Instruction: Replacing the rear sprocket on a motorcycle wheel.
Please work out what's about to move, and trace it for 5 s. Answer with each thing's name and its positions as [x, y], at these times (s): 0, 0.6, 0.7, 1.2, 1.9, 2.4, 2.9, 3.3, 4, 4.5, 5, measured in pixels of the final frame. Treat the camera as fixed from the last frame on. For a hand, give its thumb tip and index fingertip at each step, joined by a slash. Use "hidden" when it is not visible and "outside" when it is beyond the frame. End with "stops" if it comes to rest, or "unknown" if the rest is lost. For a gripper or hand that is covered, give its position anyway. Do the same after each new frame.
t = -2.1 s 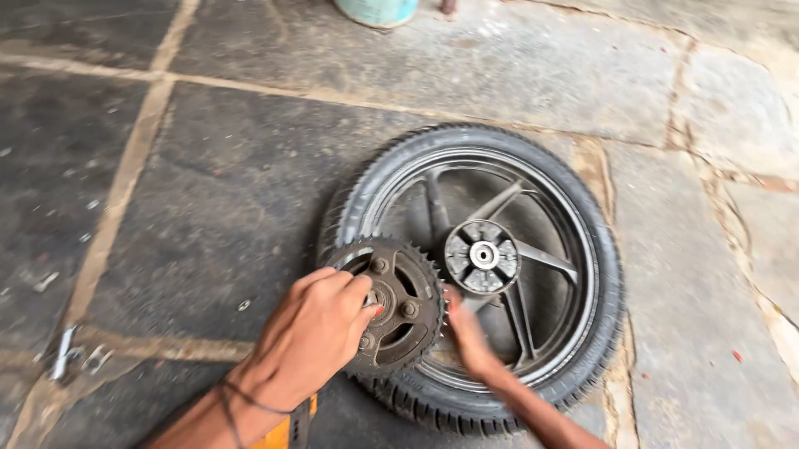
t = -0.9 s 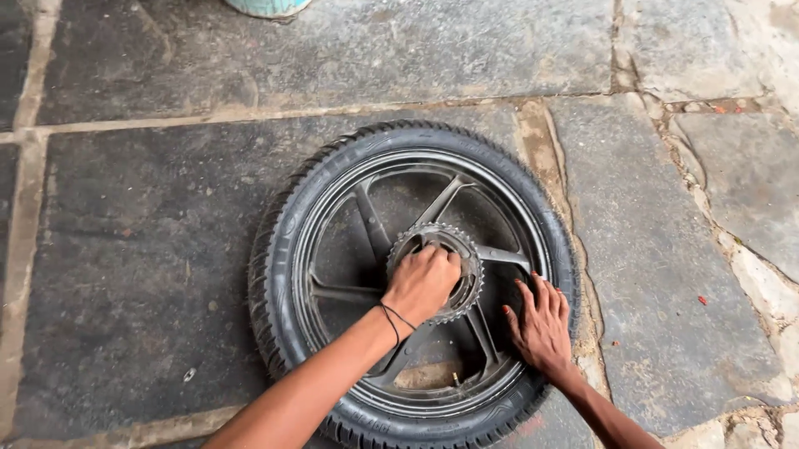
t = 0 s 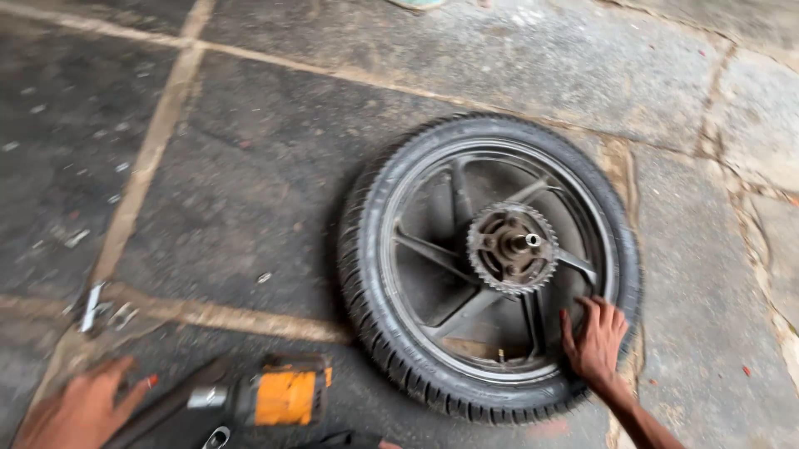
orange cordless impact wrench: [277, 394] [330, 338] [330, 336] [398, 305] [586, 345] [638, 413] [716, 327] [650, 296] [579, 265] [566, 262] [557, 269]
left hand: [150, 374]/[125, 352] outside/[123, 434] outside/[114, 443] outside/[73, 444] [230, 308]/[219, 300] [406, 285]/[355, 247] [401, 273]/[349, 245] [405, 281]/[359, 258] [406, 297]/[366, 280] [402, 299]/[359, 285] [404, 302]/[361, 287]
right hand: [557, 316]/[575, 298] [318, 399]/[316, 373] [310, 395]/[309, 373] [350, 352]/[352, 345] [540, 361]/[541, 370] [602, 424]/[602, 417] [695, 346]/[720, 331] [632, 314]/[643, 306] [591, 293]/[597, 297] [579, 289]/[586, 289] [572, 297]/[586, 297]

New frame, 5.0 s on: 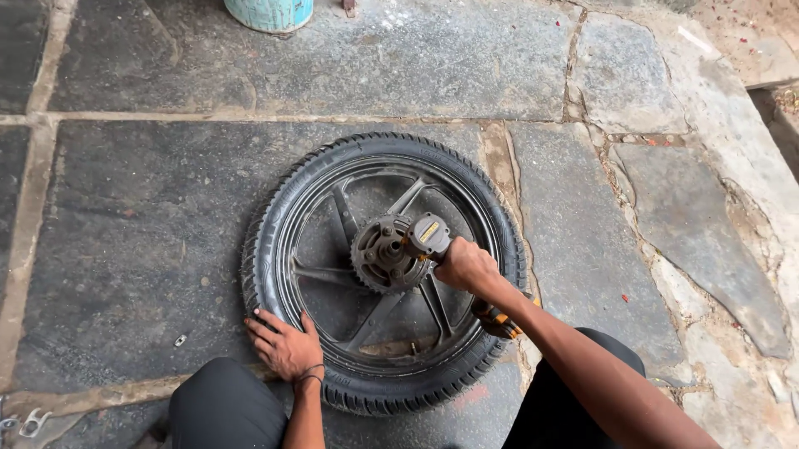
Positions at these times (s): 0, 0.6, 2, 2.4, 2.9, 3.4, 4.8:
orange cordless impact wrench: [434, 246] [437, 251] [461, 273] [476, 319] [497, 315] [483, 320] [460, 269]
right hand: [443, 270]/[457, 266] [439, 278]/[441, 271] [477, 301]/[483, 294] [490, 348]/[490, 337] [502, 343]/[498, 341] [494, 344]/[482, 328] [467, 299]/[459, 283]

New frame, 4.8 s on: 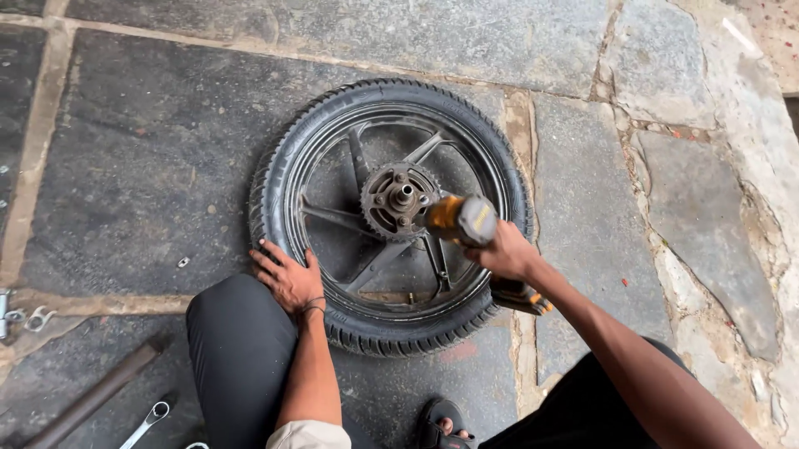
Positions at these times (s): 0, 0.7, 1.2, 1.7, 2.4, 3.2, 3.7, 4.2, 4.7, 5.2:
orange cordless impact wrench: [469, 226] [435, 218] [433, 217] [455, 223] [456, 288] [468, 296] [472, 289] [472, 291] [467, 240] [454, 178]
left hand: [307, 251]/[261, 242] [314, 256]/[267, 245] [314, 258]/[269, 246] [312, 255]/[266, 244] [300, 259]/[254, 248] [302, 258]/[255, 249] [300, 258]/[254, 250] [301, 258]/[255, 248] [301, 257]/[249, 249] [303, 259]/[243, 260]
right hand: [472, 255]/[467, 239] [444, 244]/[443, 232] [447, 245]/[447, 236] [454, 256]/[450, 244] [481, 274]/[471, 265] [489, 279]/[476, 267] [493, 273]/[480, 260] [491, 274]/[475, 259] [477, 260]/[480, 241] [450, 209]/[457, 201]

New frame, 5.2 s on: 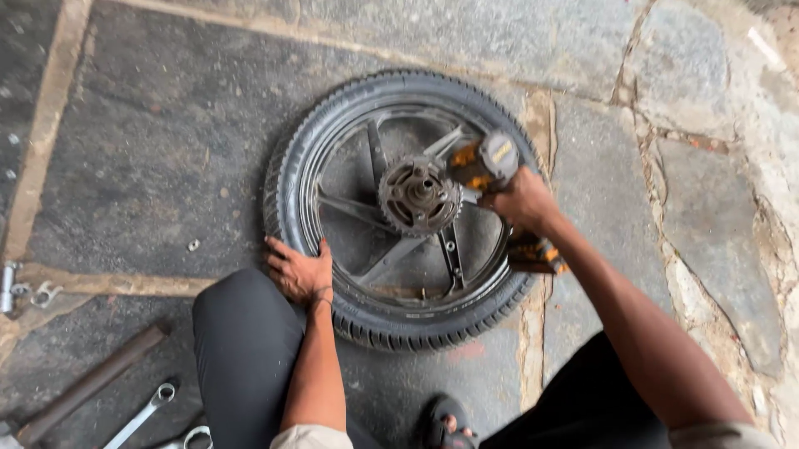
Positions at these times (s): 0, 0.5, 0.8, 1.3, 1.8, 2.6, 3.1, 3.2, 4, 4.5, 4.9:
orange cordless impact wrench: [489, 168] [453, 156] [450, 151] [473, 162] [510, 248] [504, 316] [513, 322] stops
right hand: [483, 201]/[490, 192] [465, 185]/[478, 184] [466, 183]/[476, 178] [474, 196]/[483, 188] [531, 256]/[524, 239] [525, 302]/[514, 286] [529, 311]/[521, 291] [532, 310]/[514, 290] [526, 302]/[524, 291] [530, 300]/[522, 284] [530, 297]/[518, 283]

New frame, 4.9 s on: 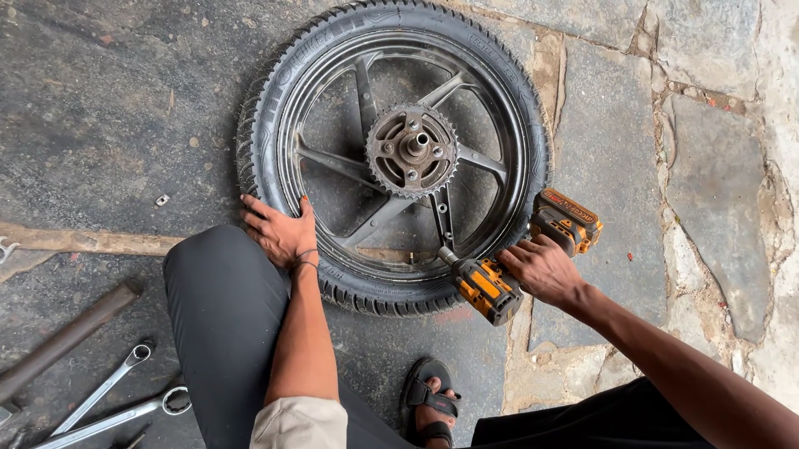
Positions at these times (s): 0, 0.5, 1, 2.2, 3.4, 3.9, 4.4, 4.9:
orange cordless impact wrench: [493, 287] [495, 286] [496, 297] [476, 265] [419, 149] [418, 154] [416, 150] [470, 154]
left hand: [305, 198]/[239, 196] [305, 198]/[240, 195] [313, 196]/[248, 190] [309, 125]/[265, 111] [296, 137]/[239, 116] [292, 136]/[233, 116] stops
right hand: [512, 262]/[501, 248] [510, 264]/[503, 250] [511, 265]/[501, 255] [488, 289]/[488, 265] [402, 187]/[410, 188] [410, 195]/[418, 186] [411, 194]/[418, 191] [454, 196]/[459, 182]

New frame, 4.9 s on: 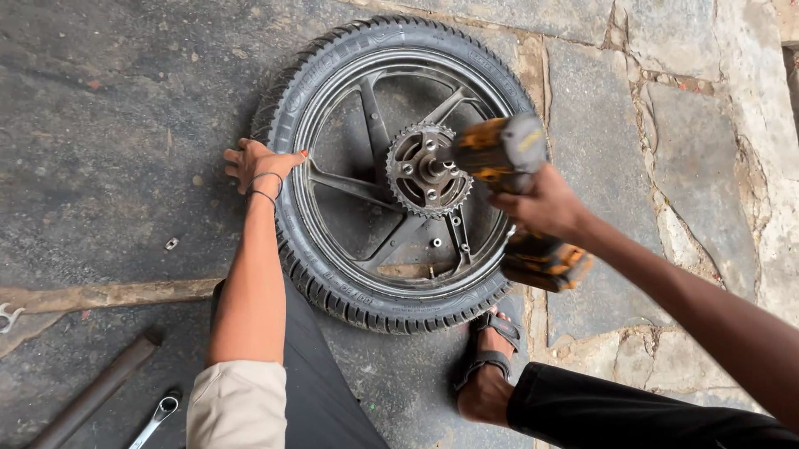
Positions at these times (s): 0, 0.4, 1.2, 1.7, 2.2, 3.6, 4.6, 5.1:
toothed steel sprocket: [428, 170] [428, 170] [428, 170] [428, 170] [428, 170] [428, 170] [422, 148] [441, 138]
orange cordless impact wrench: [507, 162] [508, 280] [496, 302] [507, 300] [504, 304] [514, 258] stops
left hand: [306, 156]/[240, 144] [320, 119]/[278, 96] [327, 106]/[289, 81] [329, 101]/[290, 79] [332, 102]/[295, 79] [387, 122]/[365, 102] [435, 170]/[422, 114] [451, 160]/[439, 107]
right hand: [495, 205]/[497, 191] [528, 262]/[508, 248] [522, 284]/[498, 263] [524, 289]/[513, 271] [528, 289]/[513, 271] [533, 283]/[524, 255] [542, 283]/[530, 256] [534, 279]/[530, 256]

